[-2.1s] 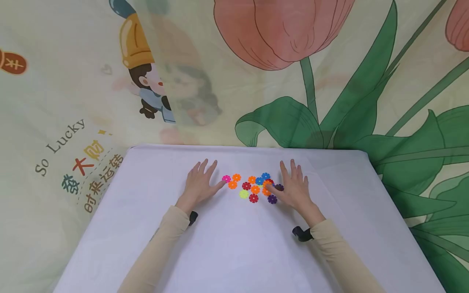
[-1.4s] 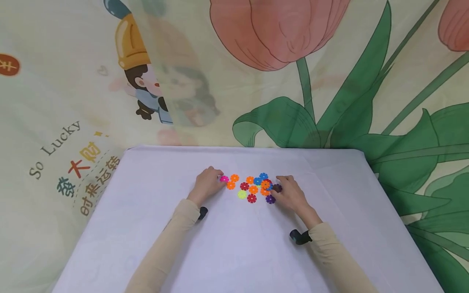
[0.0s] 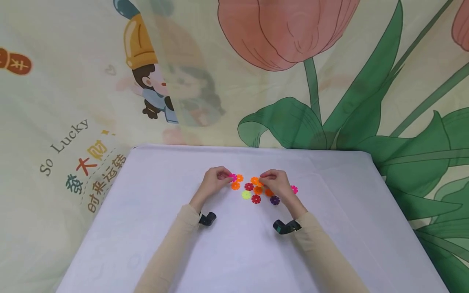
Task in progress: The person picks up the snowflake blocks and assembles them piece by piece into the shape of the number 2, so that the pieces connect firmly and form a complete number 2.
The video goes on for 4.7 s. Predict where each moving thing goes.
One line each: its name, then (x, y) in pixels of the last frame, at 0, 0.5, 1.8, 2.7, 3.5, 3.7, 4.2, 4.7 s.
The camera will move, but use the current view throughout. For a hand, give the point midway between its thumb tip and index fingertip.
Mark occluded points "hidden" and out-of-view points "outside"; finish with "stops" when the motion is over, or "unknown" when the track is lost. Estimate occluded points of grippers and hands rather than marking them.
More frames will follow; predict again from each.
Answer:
pink snowflake block: (233, 177) (233, 180) (221, 177) (220, 178) (219, 179) (219, 180) (221, 179) (225, 181)
orange snowflake block: (259, 183) (241, 182) (228, 178) (227, 178) (226, 179) (227, 179) (228, 179) (231, 180)
left hand: (231, 178) (232, 182) (220, 179) (220, 180) (220, 181) (220, 181) (222, 181) (225, 182)
right hand: (258, 179) (242, 176) (236, 179) stops

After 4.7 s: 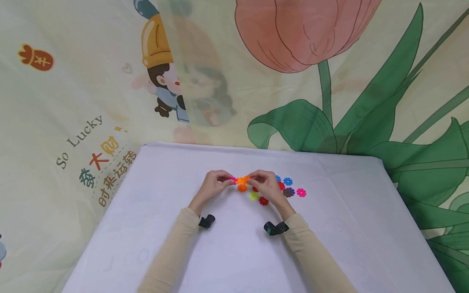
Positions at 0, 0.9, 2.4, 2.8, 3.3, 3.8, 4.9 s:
pink snowflake block: (234, 181) (225, 186) (227, 188) (224, 189) (224, 189) (225, 188) (219, 185)
orange snowflake block: (240, 181) (230, 182) (232, 183) (230, 184) (230, 184) (230, 183) (224, 179)
orange snowflake block: (246, 179) (235, 177) (236, 177) (235, 179) (235, 180) (234, 179) (229, 174)
red snowflake block: (255, 189) (257, 187) (240, 181) (240, 183) (240, 184) (239, 183) (234, 179)
left hand: (233, 182) (232, 178) (232, 179) (232, 180) (232, 181) (232, 180) (229, 173)
right hand: (246, 179) (254, 187) (239, 185) stops

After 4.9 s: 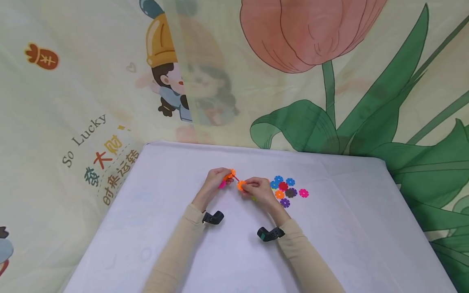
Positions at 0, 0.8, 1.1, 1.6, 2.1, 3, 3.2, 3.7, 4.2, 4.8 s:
pink snowflake block: (222, 185) (223, 185) (224, 184) (223, 186) (225, 185) (228, 187) (227, 186) (229, 187) (231, 182) (227, 172)
orange snowflake block: (226, 178) (228, 180) (228, 179) (228, 180) (230, 179) (232, 181) (233, 181) (235, 182) (237, 177) (233, 172)
orange snowflake block: (232, 173) (233, 175) (233, 175) (233, 175) (234, 174) (237, 175) (238, 175) (240, 178) (242, 174) (240, 170)
red snowflake block: (237, 179) (237, 181) (237, 180) (237, 180) (239, 179) (246, 176) stops
left hand: (232, 173) (232, 175) (233, 175) (232, 175) (233, 174) (236, 174) (237, 175) (240, 177) (241, 173) (244, 175)
right hand: (242, 185) (241, 185) (241, 185) (242, 184) (242, 185) (246, 179) stops

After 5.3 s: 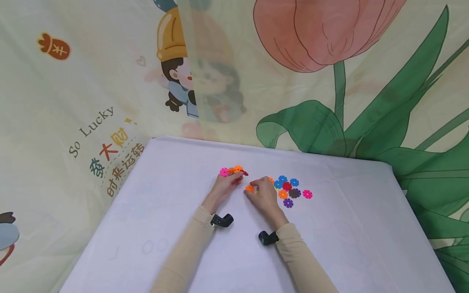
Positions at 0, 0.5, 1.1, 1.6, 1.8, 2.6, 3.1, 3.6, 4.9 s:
pink snowflake block: (224, 173) (223, 172) (228, 160) (225, 163) (223, 173) (225, 176) (226, 176) (227, 176) (232, 187)
orange snowflake block: (231, 171) (230, 171) (233, 165) (232, 167) (230, 171) (231, 172) (234, 173) (235, 172) (236, 182)
orange snowflake block: (238, 169) (236, 170) (239, 169) (238, 170) (236, 170) (238, 172) (240, 174) (241, 173) (241, 178)
orange snowflake block: (250, 189) (248, 182) (247, 181) (247, 181) (248, 181) (252, 179) stops
right hand: (247, 187) (249, 180) (248, 178) (249, 178) (250, 178) (254, 175) stops

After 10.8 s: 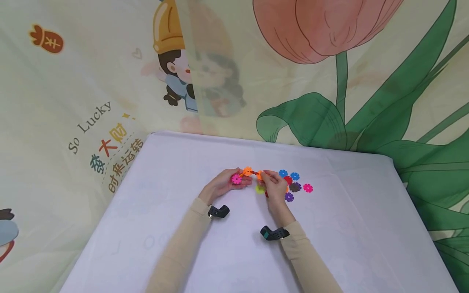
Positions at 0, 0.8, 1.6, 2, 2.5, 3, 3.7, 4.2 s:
pink snowflake block: (236, 179) (230, 169) (228, 170) (231, 171) (231, 183) (227, 190) (229, 193) (232, 196)
orange snowflake block: (242, 175) (236, 166) (232, 168) (237, 170) (234, 177) (232, 184) (231, 187) (233, 189)
orange snowflake block: (248, 171) (243, 163) (238, 163) (242, 166) (241, 174) (236, 180) stops
red snowflake block: (254, 173) (249, 165) (244, 164) (248, 168) (247, 174) (243, 178) stops
orange snowflake block: (260, 176) (255, 168) (250, 165) (253, 170) (253, 174) (249, 176) stops
lime green snowflake block: (260, 189) (260, 189) (260, 186) (258, 178) (260, 181) (259, 181) (250, 180) (249, 179)
right hand: (262, 171) (258, 166) (259, 184) (257, 172) (257, 175) (256, 176) (249, 182) (248, 182)

